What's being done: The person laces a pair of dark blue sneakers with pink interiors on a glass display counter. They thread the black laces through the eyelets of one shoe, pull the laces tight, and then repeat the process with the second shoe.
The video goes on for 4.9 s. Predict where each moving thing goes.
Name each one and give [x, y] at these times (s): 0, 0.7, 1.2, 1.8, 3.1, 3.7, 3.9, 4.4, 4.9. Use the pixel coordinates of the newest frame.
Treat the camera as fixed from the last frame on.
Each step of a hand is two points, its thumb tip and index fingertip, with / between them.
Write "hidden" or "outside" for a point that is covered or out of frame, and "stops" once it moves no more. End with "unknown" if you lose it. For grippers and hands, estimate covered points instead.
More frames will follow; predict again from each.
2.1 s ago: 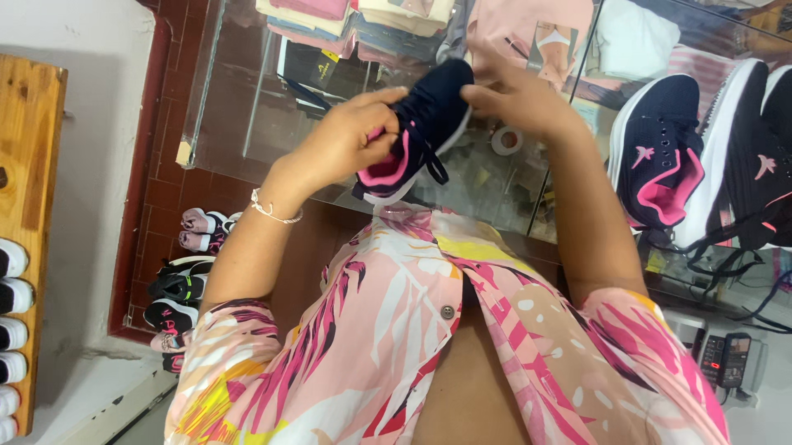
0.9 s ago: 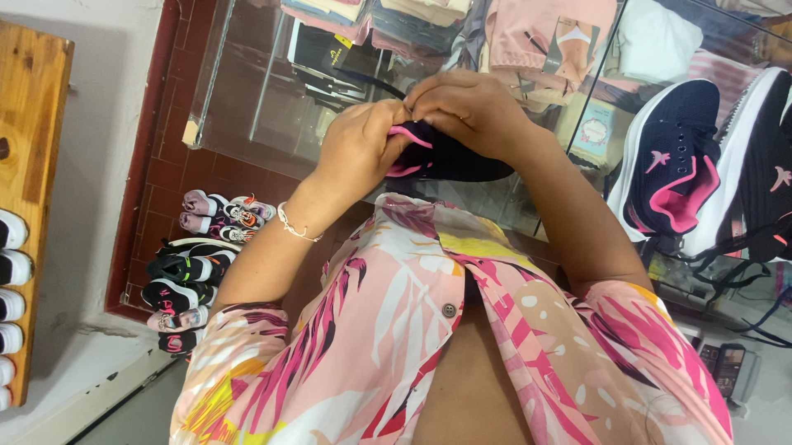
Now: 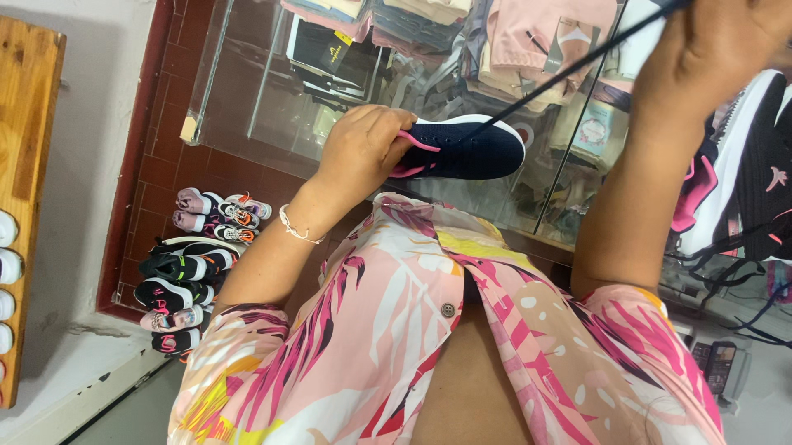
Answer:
navy sneaker with pink lining: [453, 148] [431, 152] [426, 137] [421, 135] [466, 166] stops
dark shoelace: hidden [460, 162] [437, 147] [414, 109] [499, 95] [490, 119] [487, 104] [475, 138] [423, 78]
left hand: [406, 132]/[407, 125] [415, 139]/[412, 127] [415, 111]/[431, 93] [399, 88]/[429, 87] [395, 82]/[388, 90] [458, 109]/[496, 104] [461, 113]/[462, 109] [410, 107]/[419, 120] [435, 108]/[434, 137]

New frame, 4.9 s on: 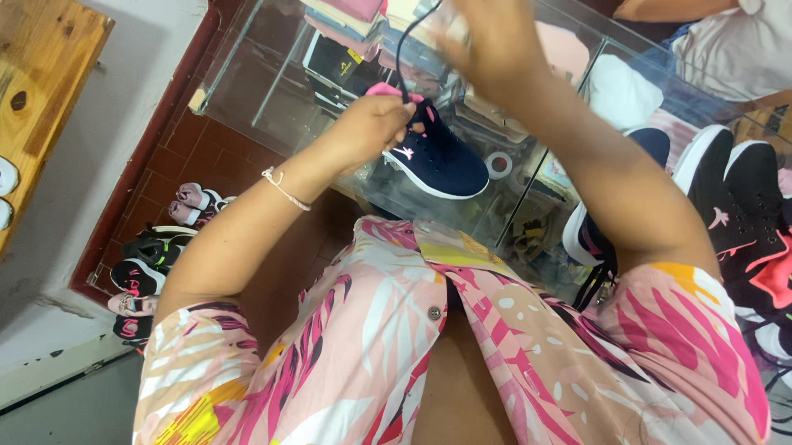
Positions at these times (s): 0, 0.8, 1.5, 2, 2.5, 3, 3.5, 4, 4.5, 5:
navy sneaker with pink lining: [431, 151] [431, 151] [431, 151] [431, 151] [431, 151] [431, 151] [431, 151] [441, 159] [435, 105] [433, 77]
dark shoelace: [403, 74] [415, 113] [434, 129] [427, 139] [418, 132] [427, 126] [432, 138] [416, 142] [398, 147] [397, 144]
left hand: [414, 106]/[410, 131] [410, 117]/[396, 124] [402, 135]/[404, 133] [422, 139]/[427, 140] [417, 133]/[419, 147] [424, 135]/[423, 146] [400, 142]/[402, 137] [405, 121]/[439, 92] [389, 123]/[409, 88] [395, 128]/[398, 115]
right hand: [428, 50]/[426, 4] [425, 111]/[411, 106] [465, 118]/[451, 110] [420, 133]/[421, 139] [419, 133]/[410, 119] [435, 136]/[430, 118] [468, 139]/[465, 123] [461, 204]/[476, 151] [499, 163]/[480, 107] [453, 113]/[480, 44]

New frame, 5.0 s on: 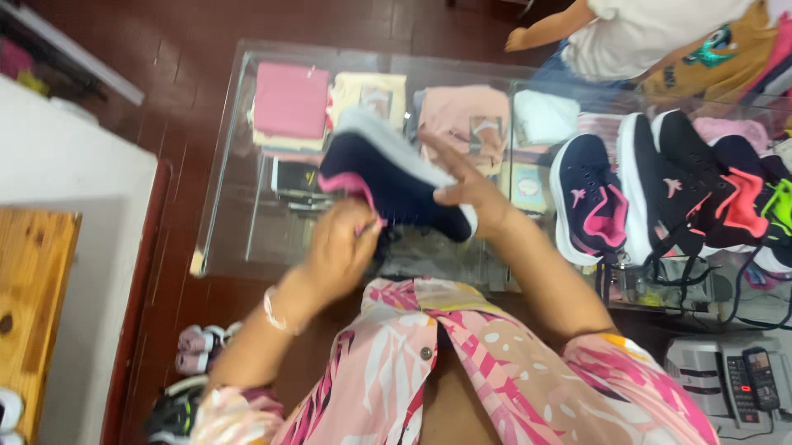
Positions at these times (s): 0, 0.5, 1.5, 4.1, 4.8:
navy sneaker with pink lining: [396, 179] [346, 156] [349, 163] stops
navy sneaker with pink lining: [589, 198] [589, 198] [504, 209] [471, 191] [471, 191]
dark shoelace: [386, 237] [301, 165] [341, 146] stops
dark shoelace: hidden hidden [523, 209] [503, 123] [509, 161]
left hand: [383, 231]/[380, 219] [298, 172]/[303, 143] [489, 232]/[474, 175] [495, 70]/[508, 87] [380, 161]/[372, 155]
right hand: [424, 200]/[421, 138] [502, 212]/[507, 179] [534, 228]/[540, 187] [510, 150]/[502, 152] [711, 172]/[688, 153]

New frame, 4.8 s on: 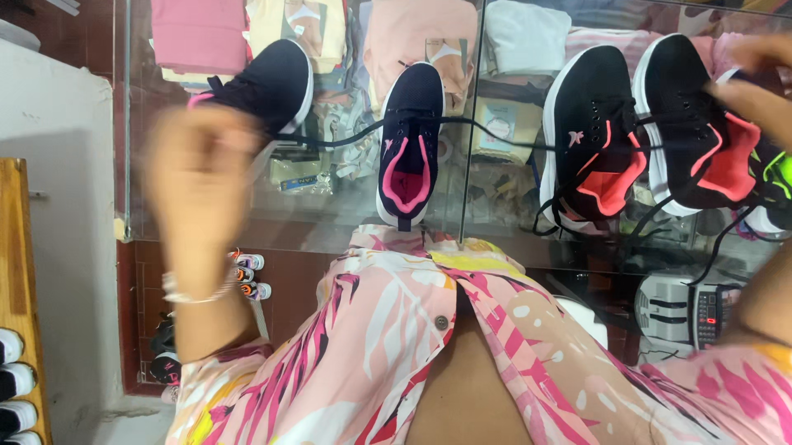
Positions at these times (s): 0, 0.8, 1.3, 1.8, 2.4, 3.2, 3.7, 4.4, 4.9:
navy sneaker with pink lining: [410, 143] [397, 145] [414, 148] [418, 150] [417, 152] [406, 125] [395, 120] [381, 104] [408, 100]
dark shoelace: [433, 120] [452, 149] [483, 160] [533, 178] [450, 176] [461, 141] [415, 138] [403, 256] [442, 137]
left hand: [256, 130]/[248, 119] [371, 140]/[392, 98] [403, 158]/[424, 137] [404, 157]/[424, 137] [398, 166]/[422, 140] [382, 137]/[404, 112] [373, 136]/[385, 111] [342, 139]/[352, 86] [355, 139]/[382, 107]
right hand: [700, 126]/[678, 97] [426, 115]/[399, 111] unknown

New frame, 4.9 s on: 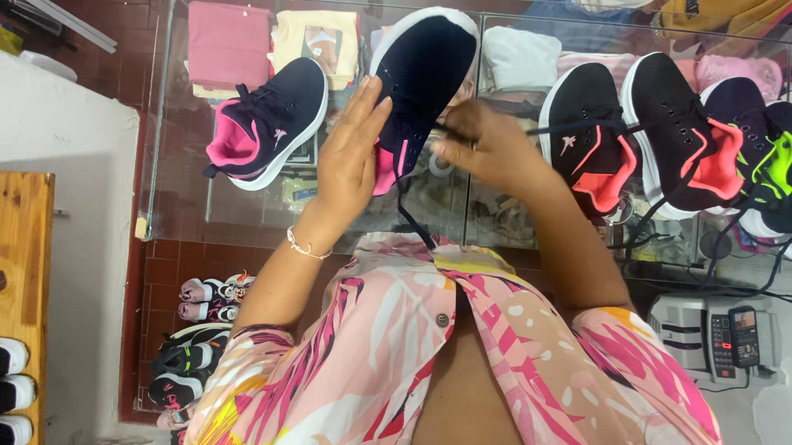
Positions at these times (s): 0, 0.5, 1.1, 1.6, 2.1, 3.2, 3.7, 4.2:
navy sneaker with pink lining: [412, 96] [400, 126] [397, 144] [402, 144] [396, 145] [396, 133] [394, 151] [396, 153]
dark shoelace: [443, 130] [468, 157] [503, 165] [474, 123] [452, 113] [429, 144] [360, 102] [284, 106]
left hand: [364, 131]/[389, 100] [355, 139]/[388, 109] [364, 141]/[393, 115] [400, 140]/[413, 130] [400, 141]/[419, 131] [384, 128]/[388, 127] [283, 73]/[284, 74] [11, 86]/[15, 82]
right hand: [436, 143]/[445, 140] [554, 219]/[545, 242] [710, 224]/[719, 243] [483, 114]/[491, 105] [428, 136]/[430, 132] [477, 160]/[483, 140] [385, 221]/[400, 195] [383, 222]/[406, 200]

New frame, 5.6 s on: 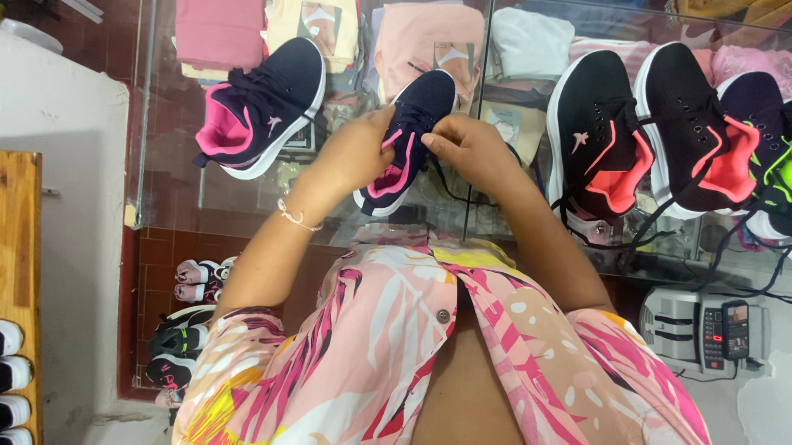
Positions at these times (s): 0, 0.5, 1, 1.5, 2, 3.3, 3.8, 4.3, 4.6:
navy sneaker with pink lining: [407, 138] [424, 108] [415, 135] [419, 134] [415, 135] [442, 112] [445, 104] [441, 134] [435, 150]
dark shoelace: [431, 146] [441, 148] [531, 174] [496, 108] [467, 116] [326, 136] [407, 122] [432, 134] [439, 150]
left hand: [388, 151]/[394, 110] [384, 125]/[407, 80] [384, 129]/[414, 99] [404, 137]/[413, 135] [409, 134]/[427, 135] [213, 139]/[228, 139] [287, 144]/[279, 118] [393, 155]/[415, 91] [417, 137]/[430, 110]
right hand: [428, 143]/[430, 140] [451, 167]/[437, 161] [678, 271]/[657, 278] [494, 138]/[504, 124] [442, 132]/[447, 127] [491, 91]/[510, 49] [513, 90]/[542, 43] [457, 151]/[488, 103] [443, 160]/[454, 158]

